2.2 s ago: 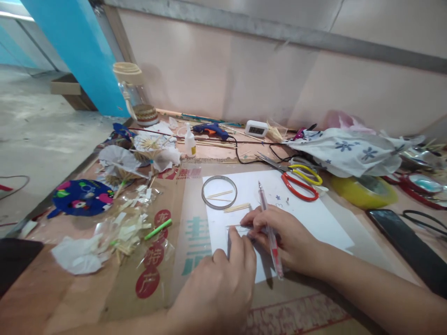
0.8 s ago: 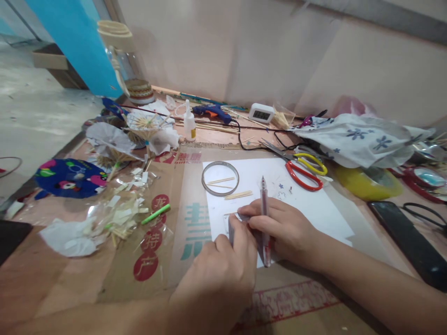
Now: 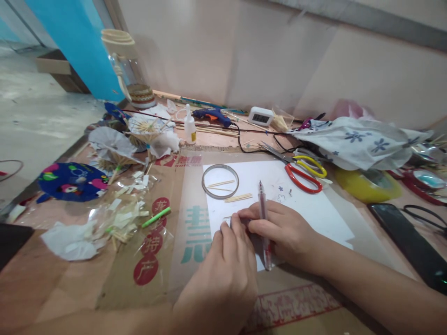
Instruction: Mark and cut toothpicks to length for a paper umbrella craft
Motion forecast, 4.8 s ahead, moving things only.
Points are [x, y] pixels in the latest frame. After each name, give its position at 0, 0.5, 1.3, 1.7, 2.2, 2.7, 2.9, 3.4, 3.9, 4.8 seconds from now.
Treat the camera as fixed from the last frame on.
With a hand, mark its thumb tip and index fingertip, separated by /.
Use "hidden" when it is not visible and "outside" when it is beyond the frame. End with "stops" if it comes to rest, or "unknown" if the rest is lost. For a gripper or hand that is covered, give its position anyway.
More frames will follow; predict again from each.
clear pen with red markings: [265, 226] [264, 226] [264, 225] [263, 225] [263, 225] [263, 226] [263, 226] [263, 226] [272, 227] [299, 228]
left hand: [244, 260]/[245, 229] [244, 258]/[245, 228] [241, 260]/[245, 228] [243, 258]/[245, 228] [241, 257]/[245, 226] [242, 257]/[245, 226] [242, 256]/[244, 228] [244, 258]/[245, 227] [237, 254]/[243, 226] [234, 250]/[244, 226]
right hand: [254, 231]/[248, 237] [251, 234]/[250, 238] [251, 234]/[250, 237] [250, 234]/[248, 236] [252, 231]/[248, 235] [250, 233]/[247, 235] [249, 233]/[247, 235] [251, 232]/[247, 237] [258, 232]/[249, 232] [258, 219]/[259, 220]

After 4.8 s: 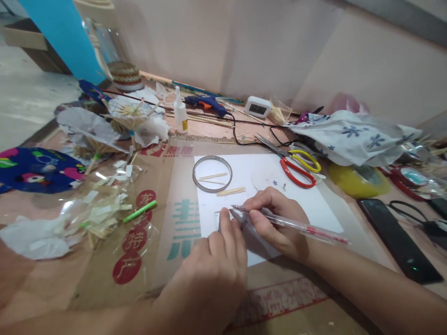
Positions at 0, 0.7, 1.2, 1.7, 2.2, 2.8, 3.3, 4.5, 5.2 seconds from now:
clear pen with red markings: [292, 224] [289, 223] [282, 222] [257, 223] [274, 218] [295, 217] [215, 178] [333, 199] [270, 222]
wooden toothpick: [225, 211] [225, 212] [226, 203] [228, 193] stops
wooden toothpick: [213, 176] [213, 176] [213, 176] [213, 176] [213, 176] [213, 176] [205, 179] hidden [234, 215]
right hand: [250, 215]/[251, 216] [249, 214]/[250, 217] [246, 214]/[247, 219] [241, 206]/[238, 210] [245, 201]/[239, 203] [272, 195]/[258, 191] [216, 182]/[217, 182] [296, 174]/[265, 182] [241, 210]/[232, 208]

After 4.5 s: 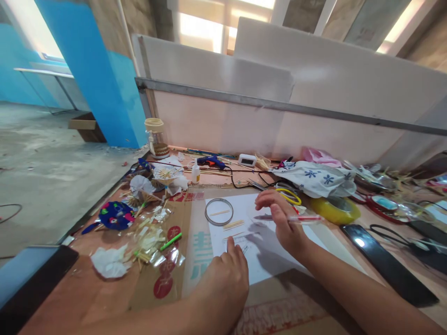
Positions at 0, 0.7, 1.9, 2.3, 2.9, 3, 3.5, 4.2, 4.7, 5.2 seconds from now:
clear pen with red markings: [293, 219] [264, 242] [268, 253] [267, 253] [267, 254] [267, 255] [267, 254] [267, 253] [286, 235] [276, 243]
wooden toothpick: hidden [238, 236] [232, 234] [231, 233] [231, 233] [231, 234] [230, 234] [230, 232] stops
left hand: [234, 269]/[239, 248] [230, 267]/[238, 249] [246, 272]/[243, 250] [244, 274]/[242, 252] [239, 274]/[241, 251] [239, 273]/[241, 250] [237, 272]/[241, 252] [240, 268]/[241, 248] stops
right hand: [269, 205]/[256, 213] [243, 233]/[237, 234] [249, 250]/[239, 242] [247, 252]/[240, 247] [247, 253]/[240, 250] [247, 253]/[239, 248] [247, 253]/[239, 248] [247, 251]/[240, 248] [263, 229]/[255, 217] [249, 237]/[253, 237]

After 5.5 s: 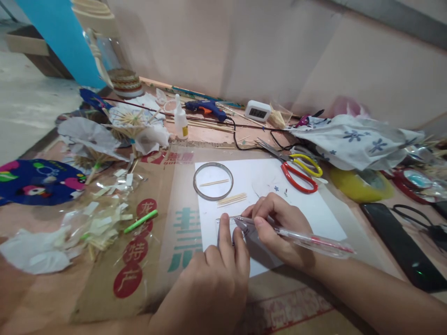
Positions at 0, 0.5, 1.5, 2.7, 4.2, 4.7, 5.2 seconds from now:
clear pen with red markings: [293, 236] [293, 236] [292, 236] [336, 248] [233, 189] [241, 220] [293, 240]
wooden toothpick: [228, 218] [229, 218] [229, 218] [230, 205] stops
wooden toothpick: [214, 182] [214, 182] [214, 182] [214, 182] [219, 193] [227, 223] [225, 224]
left hand: [235, 261]/[237, 231] [230, 261]/[237, 231] [228, 260]/[237, 231] [225, 259]/[237, 230] [227, 254]/[238, 227] [227, 257]/[234, 233] [230, 260]/[235, 230]
right hand: [253, 221]/[259, 225] [251, 221]/[257, 224] [250, 220]/[257, 225] [292, 226]/[260, 191] [238, 193]/[231, 188] [243, 214]/[236, 218] [265, 233]/[240, 214]

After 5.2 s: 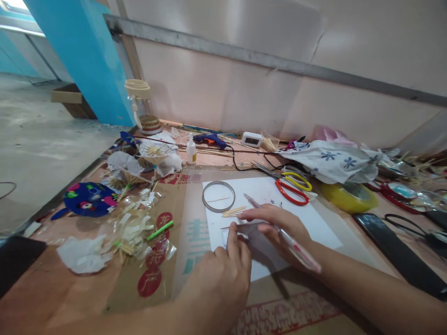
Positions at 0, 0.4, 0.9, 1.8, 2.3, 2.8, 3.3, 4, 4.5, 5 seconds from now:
clear pen with red markings: [283, 234] [273, 236] stops
right hand: [260, 229]/[242, 218] [247, 231]/[239, 230] [248, 230]/[243, 231] [248, 234]/[243, 236] stops

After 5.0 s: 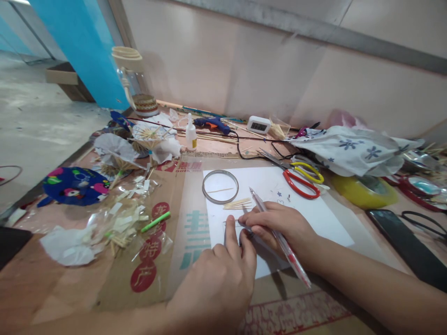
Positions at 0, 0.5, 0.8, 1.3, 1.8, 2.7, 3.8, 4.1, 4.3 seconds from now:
clear pen with red markings: [279, 237] [278, 235] [275, 232] [274, 231] [281, 221] [289, 231] stops
wooden toothpick: [233, 221] [235, 220] [236, 221] [234, 221] [244, 213] stops
white paper sheet: [272, 214] [272, 214] [272, 214] [272, 214] [279, 208] stops
left hand: [240, 259]/[242, 236] [227, 257]/[240, 233] [225, 250]/[238, 231] [237, 259]/[245, 234] [250, 258]/[254, 233] [240, 247]/[247, 227] [244, 251]/[249, 226] stops
right hand: [251, 229]/[244, 230] [250, 226]/[243, 228] [249, 225]/[243, 226] [248, 224]/[243, 226] [256, 215]/[249, 216] [265, 227]/[258, 226] [267, 225]/[257, 225] stops

